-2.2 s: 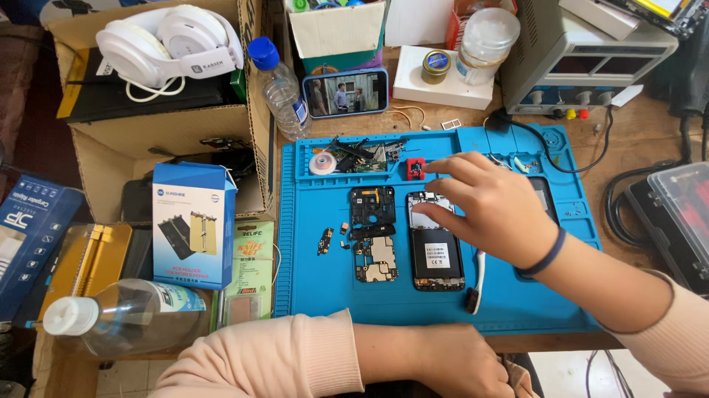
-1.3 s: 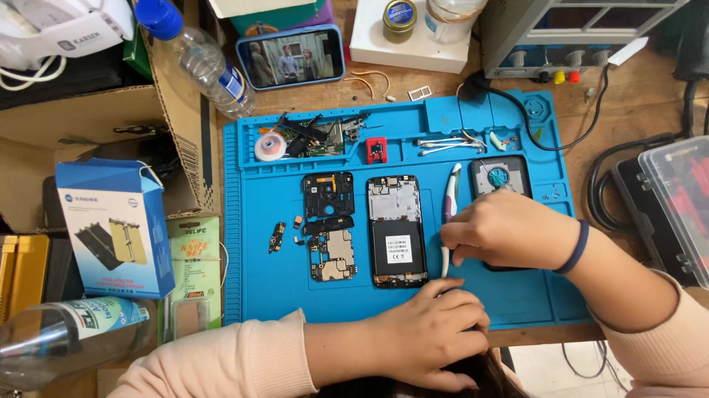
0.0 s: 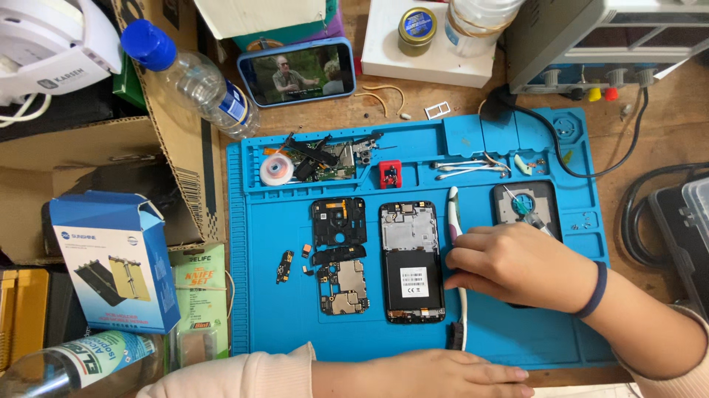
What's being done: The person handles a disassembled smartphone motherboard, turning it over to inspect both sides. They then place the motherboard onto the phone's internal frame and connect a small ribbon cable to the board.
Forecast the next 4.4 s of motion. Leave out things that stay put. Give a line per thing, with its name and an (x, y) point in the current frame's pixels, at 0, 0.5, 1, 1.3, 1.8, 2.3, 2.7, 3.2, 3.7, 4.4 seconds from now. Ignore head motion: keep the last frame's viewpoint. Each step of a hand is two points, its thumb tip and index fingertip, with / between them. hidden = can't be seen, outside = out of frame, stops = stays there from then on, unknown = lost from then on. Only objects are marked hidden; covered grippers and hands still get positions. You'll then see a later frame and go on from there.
white and purple toothbrush: (459, 263) (460, 264) (458, 265) (459, 264) (458, 265) (459, 266) (459, 269) (462, 269) (463, 269) (499, 253)
left hand: outside/(529, 391) outside outside/(529, 397) outside/(529, 396) outside outside outside outside outside outside
right hand: (448, 285)/(462, 268) (451, 284)/(458, 265) (450, 284)/(457, 264) (450, 283)/(458, 264) (450, 284)/(458, 264) (448, 286)/(462, 271) (443, 322)/(429, 295) (470, 337)/(496, 330) (475, 289)/(464, 285) (472, 266)/(472, 229)

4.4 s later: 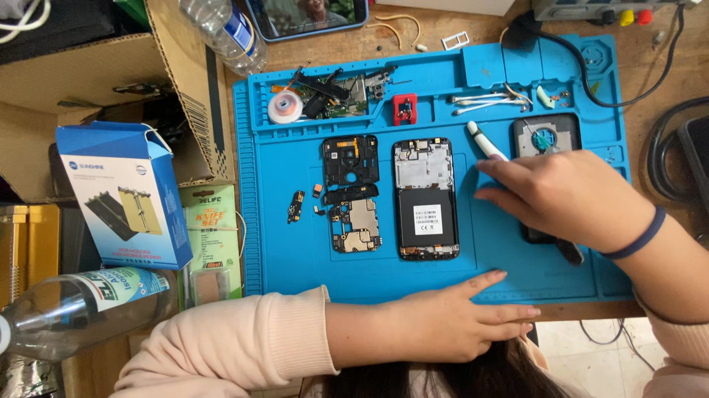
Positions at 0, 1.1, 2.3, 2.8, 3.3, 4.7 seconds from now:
white and purple toothbrush: (515, 186) (519, 192) (513, 190) (514, 192) (515, 193) (522, 256)
smartphone motherboard with metal shields: (354, 226) (368, 231) (367, 237) stops
black plastic speaker strip: (350, 193) (374, 192) (360, 199) stops
left hand: (475, 345)/(491, 343) (350, 261)/(356, 203) (288, 192)/(306, 200) (300, 195)/(311, 190) (301, 202)/(310, 197) (320, 205)/(322, 206)
right hand: (486, 201)/(486, 165) (508, 154)/(494, 111) (482, 167)/(478, 148) (481, 168)/(477, 148) (479, 170)/(475, 150) (375, 284)/(383, 235)

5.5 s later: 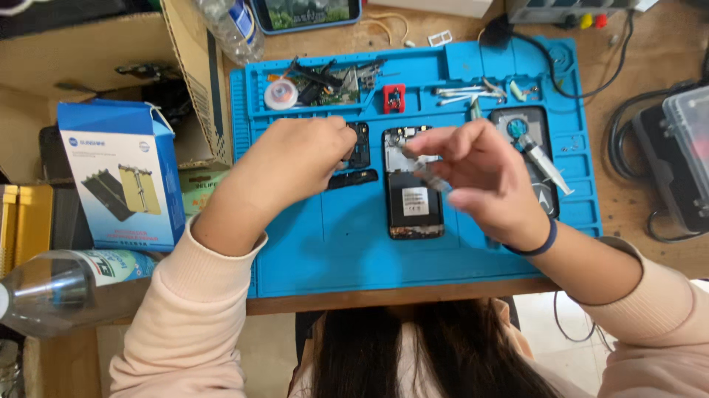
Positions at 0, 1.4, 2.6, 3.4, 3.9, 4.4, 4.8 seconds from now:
smartphone motherboard with metal shields: (423, 168) (423, 148) (420, 153) (434, 185) (428, 181) (394, 179) (411, 204)
tiny black module with ribbon cable: hidden hidden hidden hidden (454, 149) (447, 180) (432, 175)
left hand: (320, 155)/(328, 158) (400, 135)/(394, 131) (421, 147)/(430, 140) (436, 170)/(451, 155) (427, 164)/(441, 164) (387, 143)/(434, 167) (375, 145)/(452, 222)
right hand: (451, 198)/(459, 161) (461, 132)/(451, 130) (464, 129)/(448, 139) (445, 162)/(445, 136) (456, 157)/(463, 147) (463, 186)/(457, 181) (473, 182)/(441, 175)

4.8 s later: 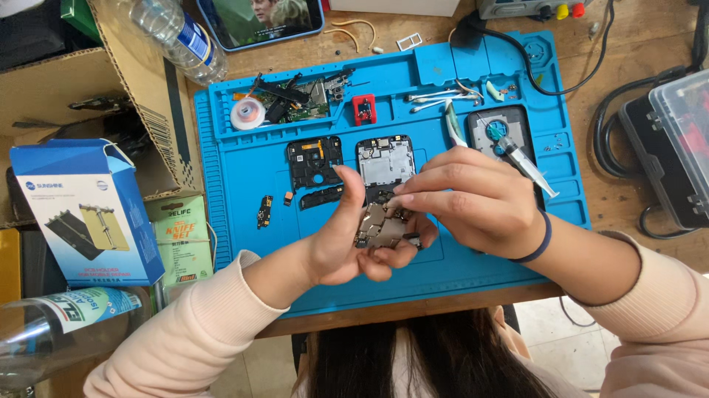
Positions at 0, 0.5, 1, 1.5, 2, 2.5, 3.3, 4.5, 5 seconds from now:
smartphone motherboard with metal shields: (385, 221) (391, 235) (391, 232) stops
left hand: (337, 167)/(426, 241) (360, 168)/(421, 279) (352, 167)/(423, 273) (360, 170)/(419, 276) (358, 170)/(420, 279) (359, 166)/(417, 274) (364, 172)/(421, 282) (361, 171)/(424, 283) (368, 169)/(464, 239)
right hand: (434, 208)/(403, 199) (419, 233)/(396, 203) (429, 227)/(402, 203) (425, 209)/(408, 204) (427, 221)/(416, 207) (426, 218)/(409, 199) (417, 210)/(405, 210) (419, 215)/(403, 200) (412, 219)/(405, 202)

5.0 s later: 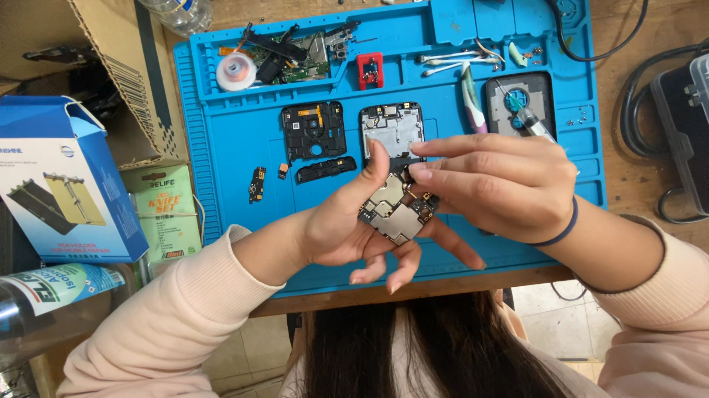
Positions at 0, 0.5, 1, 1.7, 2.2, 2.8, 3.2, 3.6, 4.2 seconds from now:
smartphone motherboard with metal shields: (399, 208) (404, 185) (401, 172) (387, 177) (384, 181) (381, 183) (376, 181) (382, 160) (387, 163)
tiny black module with ribbon cable: (407, 175) (415, 154) (420, 146) (414, 155) (414, 166) (414, 166) (414, 166) hidden hidden
left hand: (378, 139)/(480, 221) (336, 115)/(446, 166) (402, 154)/(408, 148) (408, 162)/(400, 158) (408, 161)/(402, 161) (404, 164)/(397, 160) (396, 157)/(387, 159) (385, 138)/(384, 138) (385, 138)/(393, 138)
right hand: (428, 200)/(421, 179) (432, 166)/(433, 156) (427, 165)/(431, 150) (423, 172)/(424, 166) (419, 179)/(425, 167) (425, 173)/(430, 165) (417, 182)/(428, 160) (418, 168)/(422, 172) (420, 162)/(420, 169)

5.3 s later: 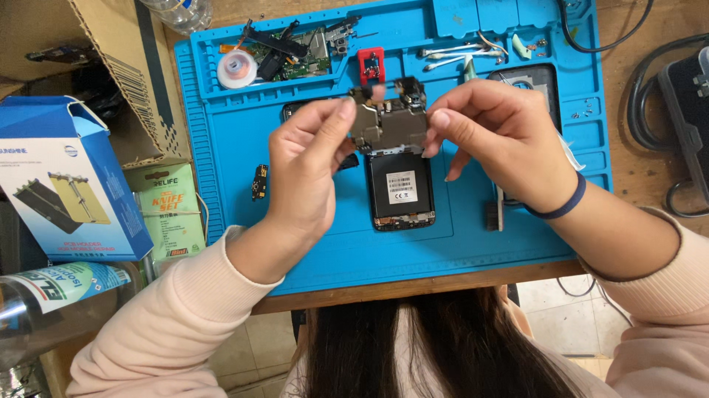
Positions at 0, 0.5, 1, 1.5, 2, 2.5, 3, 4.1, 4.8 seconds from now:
smartphone motherboard with metal shields: (389, 118) (243, 16) (244, 18) (241, 17) (352, 81) (376, 101) (392, 128) (408, 147) (400, 147)
small copper-backed camera module: (285, 169) (285, 169) (317, 151) (360, 128) (419, 96) (431, 116) (408, 124) hidden hidden
left hand: (349, 108)/(360, 107) (189, 27)/(204, 19) (191, 10)/(213, 22) (177, 0)/(209, 13) (319, 78)/(328, 65) (355, 120)/(352, 98) (385, 150)/(383, 128) (419, 194)/(391, 141) (419, 193)/(363, 125)
right hand: (437, 117)/(430, 125) (378, 208)/(362, 186) (309, 194)/(292, 188) (269, 190)/(278, 187) (428, 105)/(418, 100) (437, 123)/(444, 103) (415, 130)/(422, 116) (430, 144)/(465, 116) (433, 142)/(445, 73)

